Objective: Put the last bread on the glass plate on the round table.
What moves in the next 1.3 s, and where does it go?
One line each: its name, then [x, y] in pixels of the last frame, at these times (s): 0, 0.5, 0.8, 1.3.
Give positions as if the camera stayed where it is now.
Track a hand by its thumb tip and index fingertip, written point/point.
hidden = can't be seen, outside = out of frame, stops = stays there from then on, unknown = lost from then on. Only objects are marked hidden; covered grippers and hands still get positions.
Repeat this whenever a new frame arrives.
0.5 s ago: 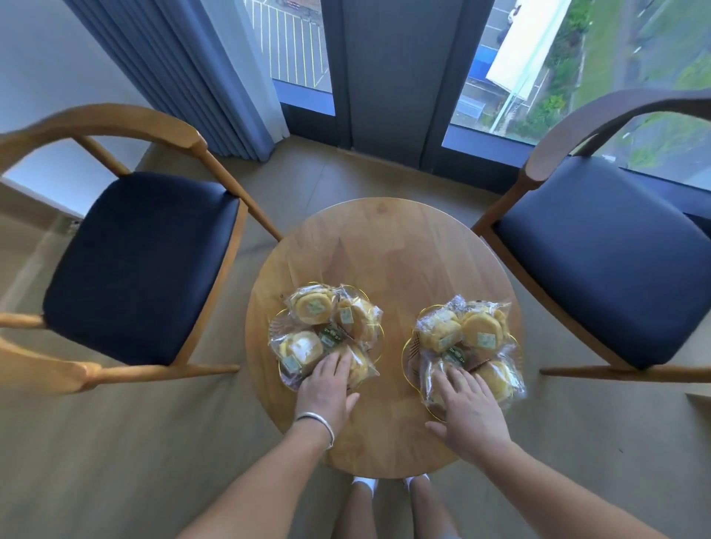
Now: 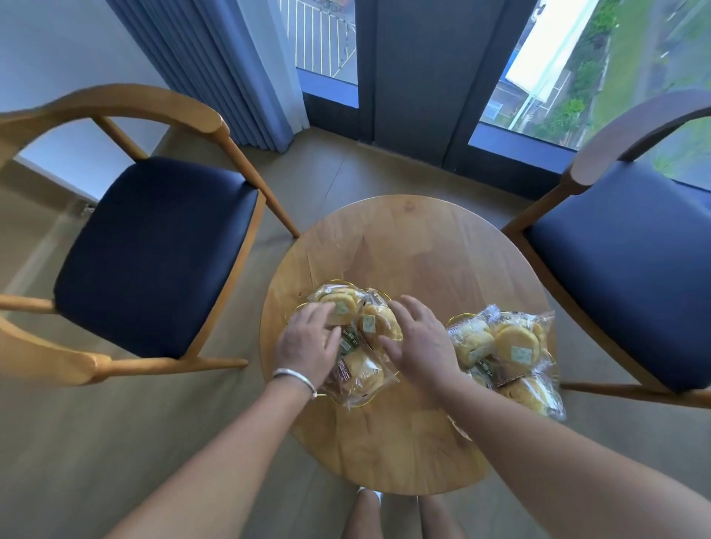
left hand: [337, 328]/[330, 303] [331, 302]/[323, 286] [304, 314]/[278, 294] [320, 357]/[285, 327]
right hand: [380, 337]/[390, 300] [369, 333]/[372, 306] [428, 348]/[444, 311] [523, 388]/[554, 356]

